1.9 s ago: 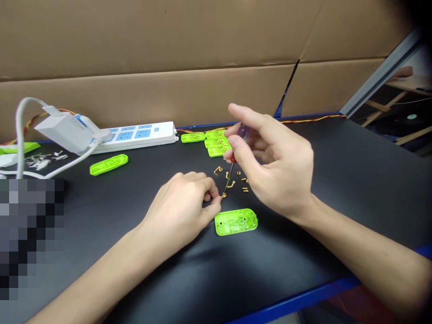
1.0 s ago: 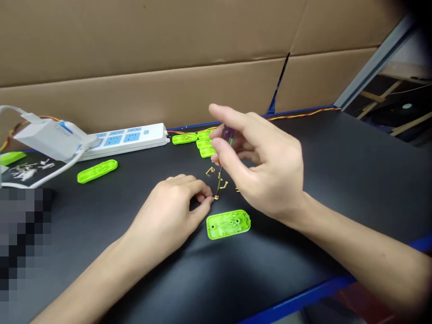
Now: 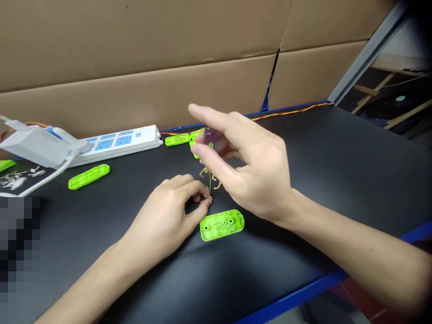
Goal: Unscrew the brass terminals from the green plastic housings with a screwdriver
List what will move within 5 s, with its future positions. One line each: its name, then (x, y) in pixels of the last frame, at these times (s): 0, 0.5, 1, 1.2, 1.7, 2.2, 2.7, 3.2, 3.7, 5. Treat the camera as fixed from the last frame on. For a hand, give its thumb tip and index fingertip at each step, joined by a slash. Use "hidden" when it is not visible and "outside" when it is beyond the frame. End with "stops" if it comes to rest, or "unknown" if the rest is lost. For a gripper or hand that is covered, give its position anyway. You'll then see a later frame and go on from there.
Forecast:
screwdriver with purple and red handle: (211, 155) (200, 156) (205, 157) (201, 161) (199, 159) (198, 158) (199, 157) (199, 157) (201, 156) (206, 153)
right hand: (206, 143)/(186, 115) (209, 147)/(166, 125) (205, 150)/(166, 119) (186, 161)/(166, 135) (192, 157)/(169, 132) (194, 158)/(171, 126) (199, 155)/(172, 124) (201, 155)/(172, 122) (205, 155)/(176, 120) (195, 155)/(181, 131)

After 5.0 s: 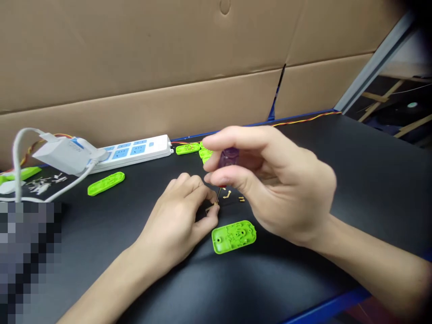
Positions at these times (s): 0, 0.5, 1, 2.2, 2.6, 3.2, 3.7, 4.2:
screwdriver with purple and red handle: (226, 169) (229, 170) (259, 144) (249, 173) (257, 175) (250, 187) (244, 194) (238, 192)
brass terminal with contact strip: (215, 206) (213, 206) (232, 222) hidden (239, 228) stops
left hand: (213, 204)/(212, 207) (215, 204)/(215, 203) (233, 221)/(238, 224) (234, 225)/(235, 236) (241, 241)/(237, 228) (238, 246)/(238, 237) (240, 249)/(238, 235) (237, 245)/(238, 231)
right hand: (216, 170)/(205, 149) (209, 173)/(215, 161) (242, 149)/(238, 123) (226, 165)/(209, 157) (232, 170)/(232, 161) (227, 182)/(217, 183) (224, 189)/(217, 193) (221, 188)/(211, 183)

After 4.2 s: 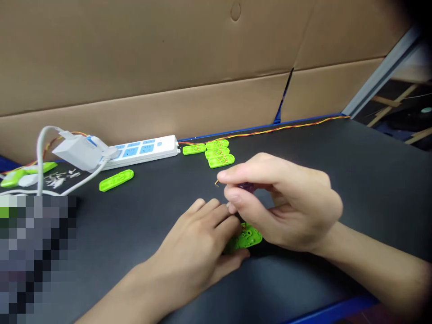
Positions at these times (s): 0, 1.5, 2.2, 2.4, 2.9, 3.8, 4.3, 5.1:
screwdriver with purple and red handle: (246, 193) (241, 160) (236, 169) (235, 177) (242, 168) (256, 165) (259, 169) (258, 171)
green plastic housing: (242, 238) (232, 227) stops
brass terminal with contact strip: (245, 227) (235, 219) stops
small brass terminal block: (221, 179) (221, 179) (217, 189) (215, 192) hidden hidden hidden (214, 198)
left hand: (241, 245)/(243, 231) (214, 192)/(220, 175) (218, 195)/(221, 183) (219, 196)/(220, 193) (220, 198)/(220, 196) (214, 198)/(216, 203) (213, 200)/(217, 200) (208, 193)/(216, 196)
right hand: (230, 188)/(220, 182) (239, 158)/(241, 146) (237, 166)/(241, 154) (234, 176)/(242, 162) (243, 160)/(245, 149) (256, 147)/(256, 138) (254, 148)/(253, 145) (243, 164)/(244, 160)

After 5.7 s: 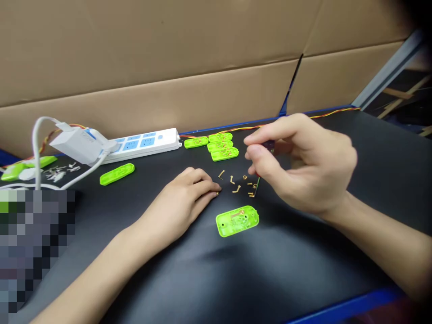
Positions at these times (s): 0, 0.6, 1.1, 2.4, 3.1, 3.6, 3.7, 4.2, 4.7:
screwdriver with purple and red handle: (265, 162) (263, 167) (262, 161) (247, 164) (248, 166) (246, 168) (246, 168) (243, 170) (240, 170)
small brass terminal block: (218, 193) (219, 193) (221, 194) (225, 197) stops
small brass screw: (252, 195) (250, 199) (237, 196) (219, 197) stops
left hand: (218, 194)/(221, 193) (219, 195)/(221, 194) (220, 195)/(222, 196) (226, 199)/(227, 198) (225, 198)/(227, 200) stops
right hand: (249, 155)/(251, 151) (251, 150)/(253, 145) (264, 137)/(265, 129) (250, 148)/(251, 141) (249, 151)/(252, 139) (245, 155)/(248, 142) (244, 156)/(249, 141) (242, 163)/(246, 144) (239, 168)/(240, 145)

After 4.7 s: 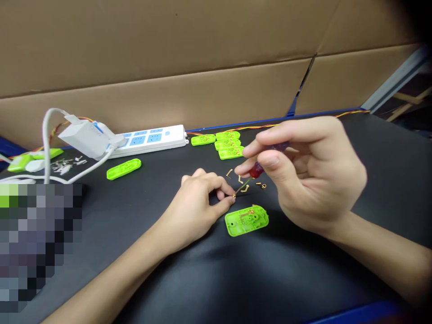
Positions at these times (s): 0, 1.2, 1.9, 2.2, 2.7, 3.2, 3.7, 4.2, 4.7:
screwdriver with purple and red handle: (258, 168) (250, 164) (245, 162) (246, 163) (246, 163) (248, 164) (250, 169) stops
brass contact strip: (229, 172) (229, 172) (229, 172) (229, 172) (229, 172) (229, 172) (230, 175) (230, 185) (229, 195)
left hand: (236, 198)/(234, 201) (236, 196)/(233, 202) (235, 197)/(233, 201) (235, 197)/(231, 203) (233, 196)/(230, 202) (235, 197)/(229, 203) (219, 188)/(230, 177) (224, 187)/(224, 189) (218, 193)/(223, 194)
right hand: (255, 166)/(261, 142) (245, 161)/(232, 125) (252, 154)/(237, 113) (250, 154)/(227, 130) (254, 155)/(230, 117) (257, 152)/(232, 108) (239, 167)/(229, 144) (238, 168)/(231, 147) (238, 164)/(229, 152)

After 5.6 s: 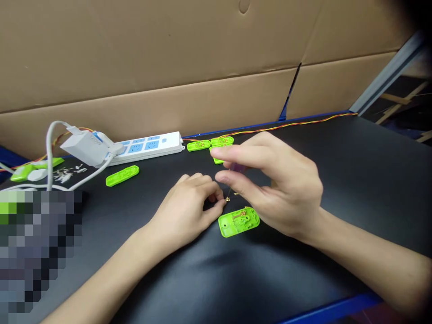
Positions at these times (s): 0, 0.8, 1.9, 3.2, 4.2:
brass contact strip: (224, 200) (232, 199) stops
right hand: (225, 172)/(214, 159) (249, 156)/(214, 126) (245, 155)/(216, 129) (241, 157)/(211, 130) (227, 162)/(205, 146)

